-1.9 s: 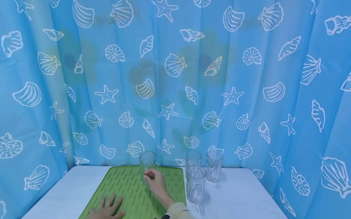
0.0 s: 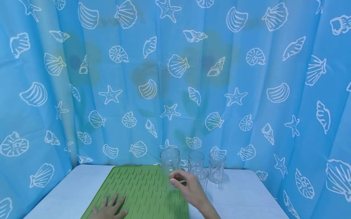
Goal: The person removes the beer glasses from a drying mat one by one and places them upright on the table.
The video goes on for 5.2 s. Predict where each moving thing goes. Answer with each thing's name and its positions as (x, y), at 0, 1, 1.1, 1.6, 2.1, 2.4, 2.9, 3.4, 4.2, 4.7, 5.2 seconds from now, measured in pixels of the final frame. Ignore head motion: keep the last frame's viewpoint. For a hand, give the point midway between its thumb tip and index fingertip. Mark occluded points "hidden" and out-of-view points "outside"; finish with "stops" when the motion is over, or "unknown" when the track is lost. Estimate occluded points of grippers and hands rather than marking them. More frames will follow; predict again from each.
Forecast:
clear glass beer mug: (171, 167) (177, 164) (177, 163) (179, 158) (181, 156) (181, 156) (182, 155) (181, 156) (180, 155) (179, 155) (175, 155)
left hand: (132, 200) (136, 197) (138, 196) (148, 188) (160, 167) (163, 157) (168, 152) (169, 153) (169, 152) (167, 151) (165, 149)
right hand: (172, 176) (180, 172) (181, 170) (186, 164) (190, 161) (192, 160) stops

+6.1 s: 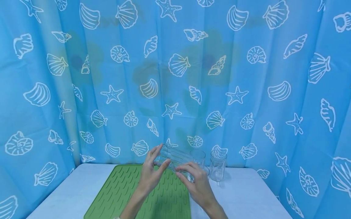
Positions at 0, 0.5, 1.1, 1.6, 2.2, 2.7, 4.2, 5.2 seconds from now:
clear glass beer mug: (175, 159) (176, 158) (181, 154) (198, 154) (218, 157) (227, 167) (218, 184) (222, 185)
left hand: (170, 150) (169, 149) (164, 155) (149, 173) (135, 194) (132, 199) (131, 202) unknown
right hand: (178, 169) (179, 169) (188, 164) (206, 159) (226, 160) (233, 168) (224, 183) (224, 188)

